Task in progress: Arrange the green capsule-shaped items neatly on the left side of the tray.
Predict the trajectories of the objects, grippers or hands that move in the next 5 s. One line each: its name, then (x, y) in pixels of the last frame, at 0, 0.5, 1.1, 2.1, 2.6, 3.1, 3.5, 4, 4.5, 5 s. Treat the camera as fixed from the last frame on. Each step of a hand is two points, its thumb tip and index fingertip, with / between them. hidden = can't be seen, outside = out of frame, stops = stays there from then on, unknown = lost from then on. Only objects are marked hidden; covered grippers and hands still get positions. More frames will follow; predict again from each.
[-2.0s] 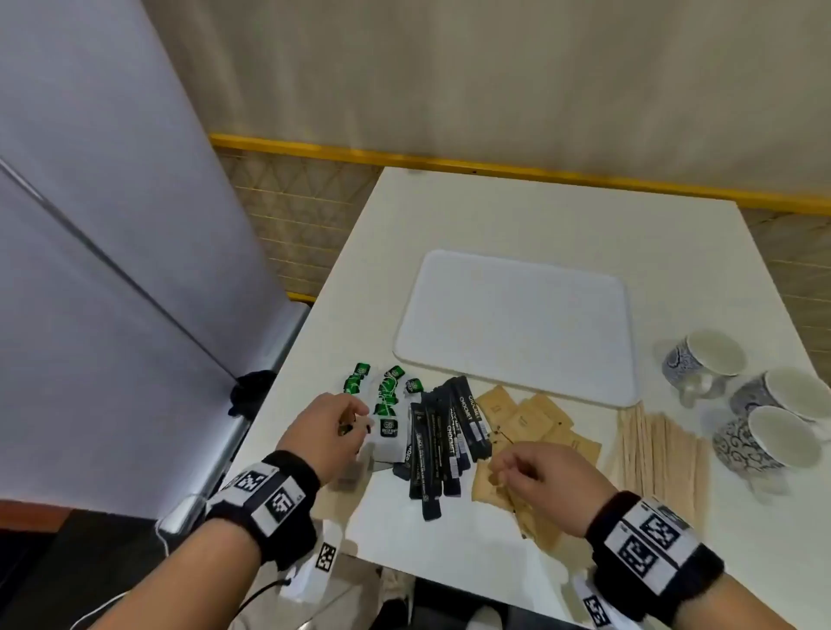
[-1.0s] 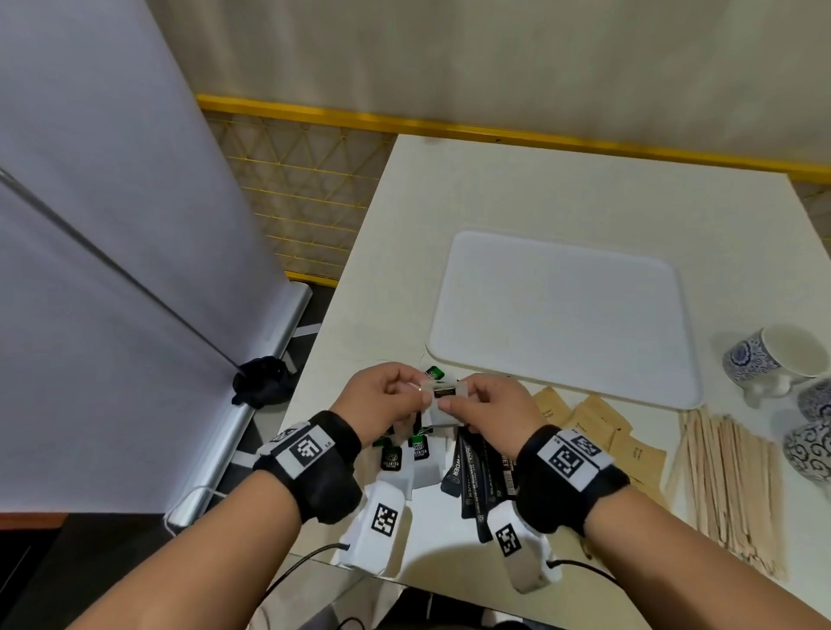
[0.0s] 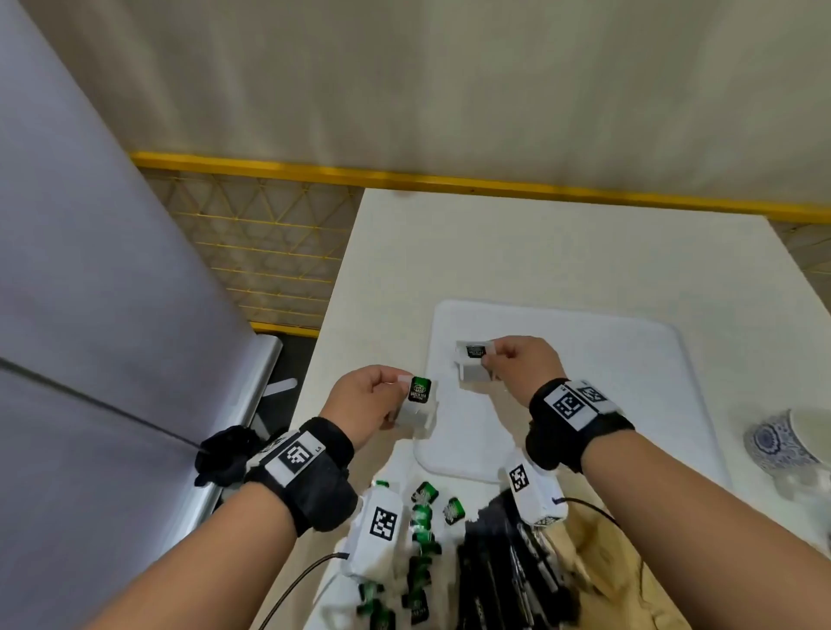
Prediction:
white tea bag with green tag: (474, 360) (454, 304) (450, 297) stops
white tea bag with green tag: (417, 401) (436, 350) (447, 331) (452, 320) stops
bunch of green-tagged tea bags: (421, 552) (421, 552) (421, 552) (421, 552) (421, 552) (411, 558) (404, 562) (422, 515) (432, 483) (421, 442)
left hand: (402, 383)/(413, 381) (421, 333)/(430, 328) (434, 317)/(443, 312) (445, 325)/(456, 319) (385, 463)/(399, 450) (412, 619)/(398, 503) (413, 603)/(400, 511) (436, 549)/(427, 474) (447, 498)/(454, 471) (437, 467)/(449, 443)
right hand: (490, 355)/(483, 362) (462, 304)/(462, 299) (456, 300)/(458, 324) (461, 316)/(467, 304) (442, 456)/(430, 458) (418, 598)/(412, 512) (413, 578)/(425, 574) (424, 511)/(424, 502) (439, 466)/(430, 450) (469, 448)/(468, 446)

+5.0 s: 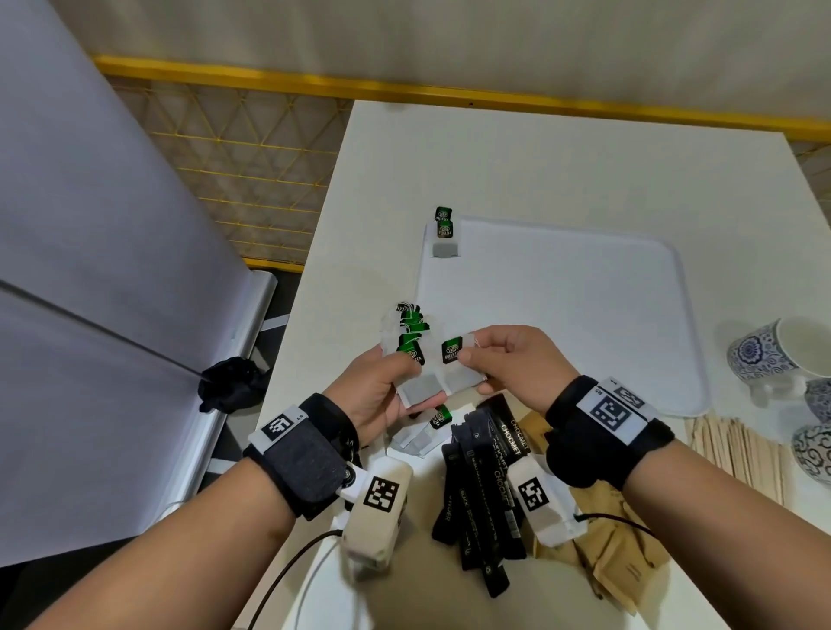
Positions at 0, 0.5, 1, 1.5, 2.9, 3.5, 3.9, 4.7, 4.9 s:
bunch of green-tagged tea bags: (410, 347) (394, 314) (384, 269) (388, 248) (377, 230) (395, 224) (398, 228) (401, 234) (402, 236)
white tea bag with green tag: (456, 362) (447, 339) (444, 303) (450, 284) (446, 239) hidden hidden hidden hidden
pair of green-tagged tea bags: hidden (415, 329) (425, 277) (430, 260) (422, 242) (453, 240) (444, 241) (448, 246) (452, 245)
left hand: (425, 371)/(438, 351) (435, 339)/(439, 320) (420, 292)/(421, 270) (426, 274)/(425, 256) (413, 253)/(409, 238) (426, 243)/(431, 225) (432, 245)/(437, 230) (437, 250)/(434, 238) (436, 254)/(431, 243)
right hand: (457, 354)/(456, 351) (452, 333)/(448, 330) (445, 295)/(441, 296) (453, 272)/(448, 274) (447, 223)/(448, 224) (461, 246)/(457, 243) (452, 249)/(449, 245) (450, 256)/(447, 239) (459, 251)/(453, 239)

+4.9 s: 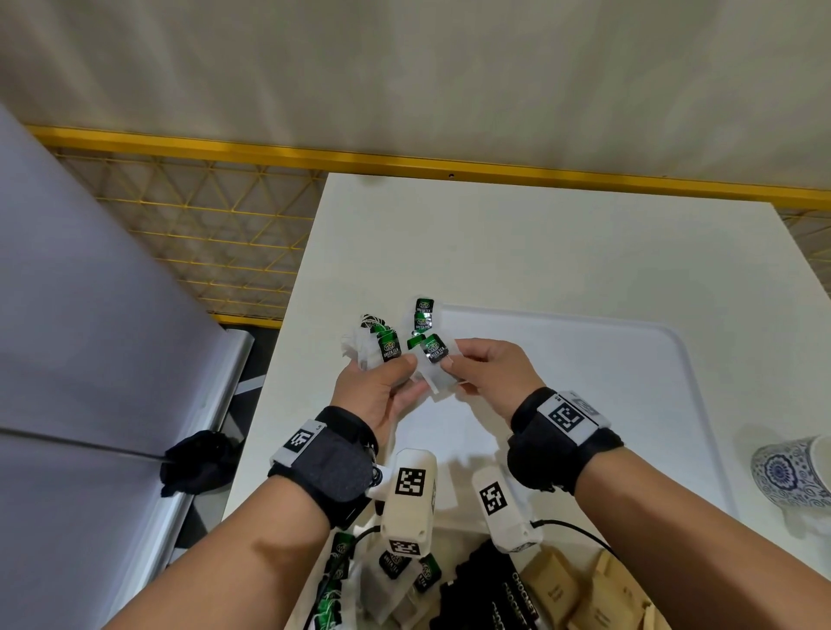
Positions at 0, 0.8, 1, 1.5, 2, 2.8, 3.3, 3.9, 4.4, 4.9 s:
bunch of green-tagged tea bags: (377, 343) (379, 340) (380, 343) (368, 342) (388, 340) (408, 338) (415, 318) (393, 326) hidden hidden
pair of green-tagged tea bags: (434, 357) (430, 361) (432, 359) (454, 320) (458, 320) (457, 309) stops
left hand: (416, 364)/(412, 344) (421, 360)/(419, 339) (421, 360)/(419, 340) (408, 358)/(405, 344) (425, 358)/(421, 344) (449, 363)/(446, 341) (428, 341)/(433, 335) (426, 341)/(429, 327) (413, 343)/(413, 330) (404, 362)/(407, 335)
right hand: (442, 362)/(435, 350) (440, 369)/(429, 353) (435, 359)/(438, 364) (453, 316)/(468, 327) (458, 314)/(473, 307) (425, 349)/(429, 337) (451, 332)/(449, 327) (442, 343)/(441, 335) (456, 342)/(455, 351) (468, 342)/(478, 356)

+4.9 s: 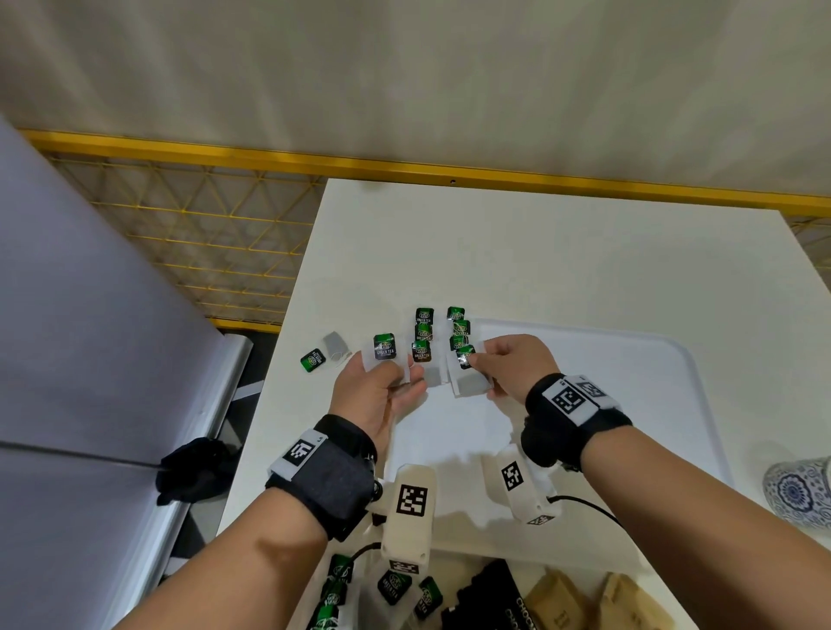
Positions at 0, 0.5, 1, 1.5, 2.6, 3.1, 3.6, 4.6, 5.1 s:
white tea bag with green tag: (386, 353) (389, 356) (415, 359) (426, 356) (427, 384) (422, 379) (422, 369) stops
white tea bag with green tag: (323, 353) (323, 353) (323, 353) (323, 353) (323, 353) (323, 353) (325, 349) (436, 394) (426, 397)
left hand: (404, 376)/(408, 349) (408, 373)/(412, 352) (420, 369)/(432, 354) (431, 363)/(441, 353) (384, 380)/(387, 355) (347, 361)/(348, 350) (332, 359)/(313, 338) (433, 403)/(426, 370) (396, 378)/(399, 354)
right hand: (470, 354)/(480, 369) (479, 367)/(492, 354) (475, 367)/(484, 354) (481, 372)/(490, 359) (431, 373)/(429, 369) (427, 363)/(439, 357) (446, 387)/(448, 381) (439, 389)/(441, 383) (444, 404)/(441, 407)

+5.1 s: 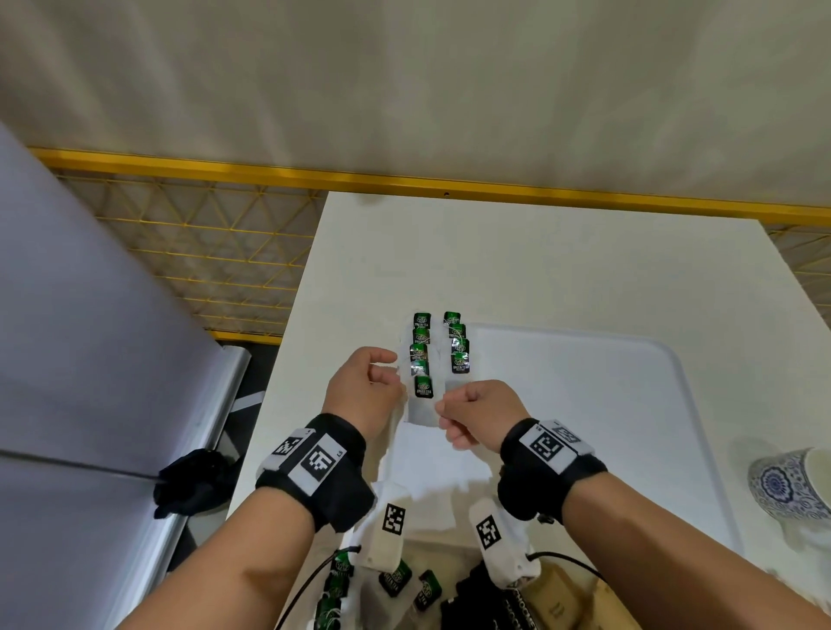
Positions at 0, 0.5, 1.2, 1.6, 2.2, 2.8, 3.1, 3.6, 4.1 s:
bunch of green-tagged tea bags: (334, 591) (334, 591) (334, 591) (334, 591) (339, 611) (383, 585) (404, 576) (409, 545) (411, 526)
left hand: (395, 381)/(397, 357) (416, 402)/(429, 384) (414, 408)/(426, 391) (354, 535)/(372, 522) outside/(336, 603) outside outside/(409, 625) (429, 605)/(442, 573) (430, 593)/(433, 566)
right hand: (441, 405)/(438, 409) (460, 392)/(461, 394) (481, 395)/(478, 377) (439, 571)/(423, 576) (449, 617)/(429, 608) outside/(392, 627) outside (430, 625)/(429, 593) (444, 569)/(451, 565)

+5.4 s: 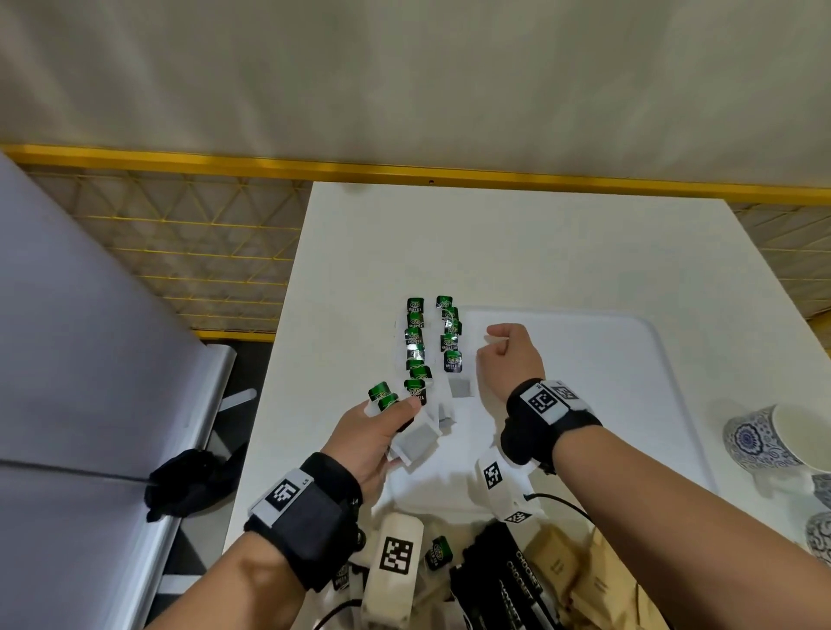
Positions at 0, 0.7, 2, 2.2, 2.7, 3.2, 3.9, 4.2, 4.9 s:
bunch of green-tagged tea bags: (409, 410) (409, 408) (395, 434) (396, 434) (407, 434) (409, 431) (371, 434) (366, 435) (388, 428)
white tea bag with green tag: hidden hidden (453, 396) (455, 395) (456, 395) (457, 386) (457, 376) stops
white tea bag with green tag: hidden hidden (404, 396) (406, 396) (418, 397) (421, 396) (427, 411) (416, 405) (421, 392)
left hand: (417, 398)/(422, 399) (418, 397)/(419, 392) (404, 427)/(402, 425) (404, 427)/(404, 429) (412, 426)/(407, 431) (410, 422)/(409, 425) (377, 423)/(375, 427) (371, 425)/(370, 429) (394, 420)/(395, 416)
right hand: (489, 349)/(491, 333) (471, 341)/(465, 325) (462, 393)/(473, 390) (463, 392)/(479, 388) (467, 394)/(477, 391) (472, 383)/(484, 381) (438, 412)/(440, 419) (428, 408)/(435, 412) (438, 393)/(443, 398)

